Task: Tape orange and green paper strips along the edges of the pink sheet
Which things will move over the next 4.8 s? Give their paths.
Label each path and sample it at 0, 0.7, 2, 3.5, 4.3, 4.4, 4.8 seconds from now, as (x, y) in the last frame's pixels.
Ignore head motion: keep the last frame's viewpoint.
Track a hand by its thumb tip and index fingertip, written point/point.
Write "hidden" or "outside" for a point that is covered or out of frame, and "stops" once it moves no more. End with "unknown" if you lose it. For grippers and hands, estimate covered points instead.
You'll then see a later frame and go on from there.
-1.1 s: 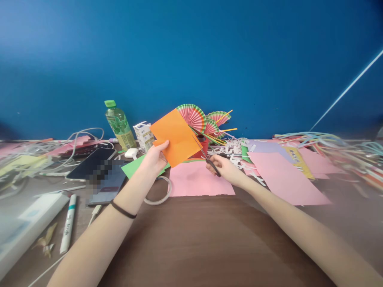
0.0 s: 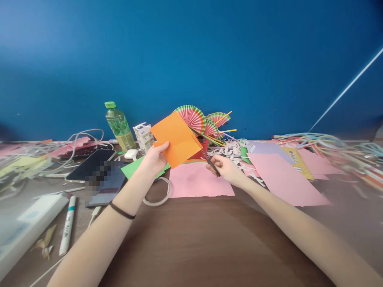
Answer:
orange paper sheet: (176, 140) (179, 142) (183, 145) (188, 151) (191, 154) (193, 156) (197, 159)
left hand: (169, 144)/(168, 135) (174, 146)/(173, 138) (179, 148)/(177, 141) (185, 153)/(184, 147) (190, 158)/(189, 150) (191, 159)/(190, 152) (192, 160)/(191, 153)
right hand: (204, 168)/(213, 168) (206, 166)/(212, 168) (205, 165)/(214, 166) (206, 162)/(215, 166) stops

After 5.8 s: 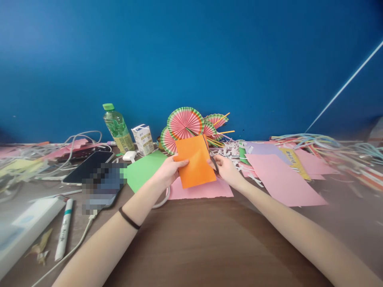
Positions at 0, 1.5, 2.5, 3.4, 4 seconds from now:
orange paper sheet: (195, 162) (184, 153) (179, 142) stops
black-handled scissors: (214, 161) (212, 163) (207, 178) stops
left hand: (191, 161)/(190, 156) (175, 151)/(176, 148) (169, 144)/(170, 138) stops
right hand: (205, 162)/(213, 166) (206, 168)/(211, 166) (207, 184)/(212, 183) (204, 182)/(209, 182) (205, 180)/(212, 181)

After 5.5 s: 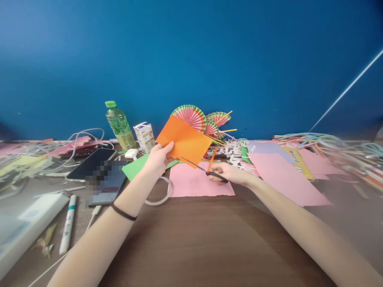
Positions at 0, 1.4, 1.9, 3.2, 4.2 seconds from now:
orange paper sheet: (184, 141) (184, 143) (172, 132) (189, 137) (190, 137)
black-handled scissors: (208, 173) (208, 172) (206, 173) (200, 170) (200, 170)
left hand: (175, 144)/(176, 138) (177, 146)/(177, 141) (167, 141)/(164, 132) (185, 147)/(181, 140) (186, 147)/(182, 141)
right hand: (207, 178)/(215, 178) (207, 177)/(216, 178) (205, 179)/(212, 180) (197, 174)/(198, 179) (196, 175)/(200, 180)

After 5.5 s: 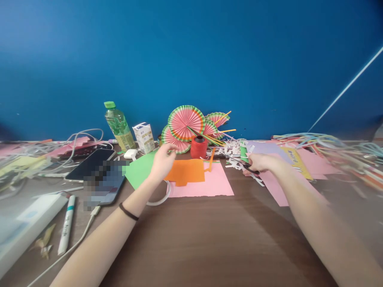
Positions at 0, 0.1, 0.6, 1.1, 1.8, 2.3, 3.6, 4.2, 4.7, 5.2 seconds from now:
orange paper sheet: (186, 171) (187, 171) (180, 168) (159, 151) (154, 159) (151, 161) stops
green paper sheet: (142, 168) (142, 168) (142, 167) (144, 167) (143, 171) (138, 176) stops
long orange paper strip: (211, 159) (211, 159) (211, 159) (211, 159) (209, 160) (211, 157) (209, 165) (216, 197) stops
short orange paper strip: (206, 170) (206, 170) (206, 170) (206, 170) (206, 170) hidden (184, 202) (178, 200) stops
left hand: (173, 154)/(177, 149) (184, 163)/(187, 158) (178, 177)/(177, 157) (154, 156)/(152, 148) (157, 159)/(157, 153) (202, 188)/(206, 173) (177, 218)/(183, 203) (171, 211)/(176, 204) (190, 233)/(200, 206) (193, 236)/(200, 205)
right hand: (245, 174)/(251, 171) (246, 175)/(252, 172) (246, 179)/(253, 174) (243, 171)/(250, 170) (217, 165)/(210, 162) (211, 169)/(208, 170) (214, 170)/(212, 172) (227, 191)/(227, 194) (209, 193)/(215, 189) (218, 183)/(225, 181)

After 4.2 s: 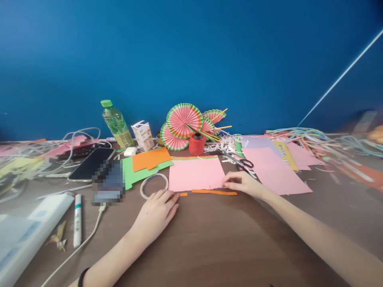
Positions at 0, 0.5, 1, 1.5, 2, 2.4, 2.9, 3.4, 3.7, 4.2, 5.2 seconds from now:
white tape roll: (154, 187) (154, 187) (154, 187) (154, 187) (154, 187) (154, 187) (154, 187) (154, 187) (154, 187) (158, 186) (198, 173)
left hand: (175, 204)/(179, 198) (193, 222)/(200, 199) (195, 224)/(201, 198) (196, 223)/(201, 198) (196, 224)/(202, 199) (181, 204)/(187, 193) (184, 207)/(192, 196) (180, 204)/(189, 193) (159, 190)/(171, 182) (168, 191)/(162, 191) (205, 174)/(206, 171)
right hand: (224, 185)/(224, 187) (208, 187)/(213, 183) (216, 177)/(222, 175) (228, 161)/(229, 163) (218, 179)/(224, 178) (213, 190)/(222, 184) (212, 192)/(221, 185) (211, 191)/(221, 185) (212, 189)/(222, 184) (214, 174)/(221, 176) (209, 175)/(198, 163)

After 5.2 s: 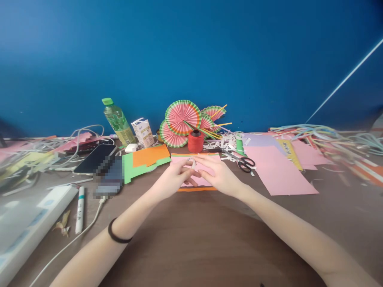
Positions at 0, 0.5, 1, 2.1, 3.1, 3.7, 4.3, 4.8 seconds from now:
short orange paper strip: (182, 190) (182, 190) (182, 190) (182, 190) (183, 190) (184, 183) (187, 177) (187, 178)
white tape roll: (189, 169) (186, 170) (186, 173) (180, 168) (167, 173) stops
small piece of white tape: hidden hidden hidden (191, 163) (192, 162) (193, 163) (195, 173) (193, 177)
left hand: (196, 170)/(198, 167) (193, 171)/(196, 168) (190, 173)/(196, 176) (185, 168)/(192, 161) (181, 191)/(180, 189) (182, 182)/(181, 186) (190, 176)/(191, 173) (192, 173)/(186, 174)
right hand: (200, 171)/(189, 159) (199, 169)/(198, 169) (201, 168)/(204, 169) (202, 168)/(207, 172) (203, 163)/(207, 162) (203, 163)/(206, 162) (199, 173)/(204, 164) (197, 177)/(202, 167)

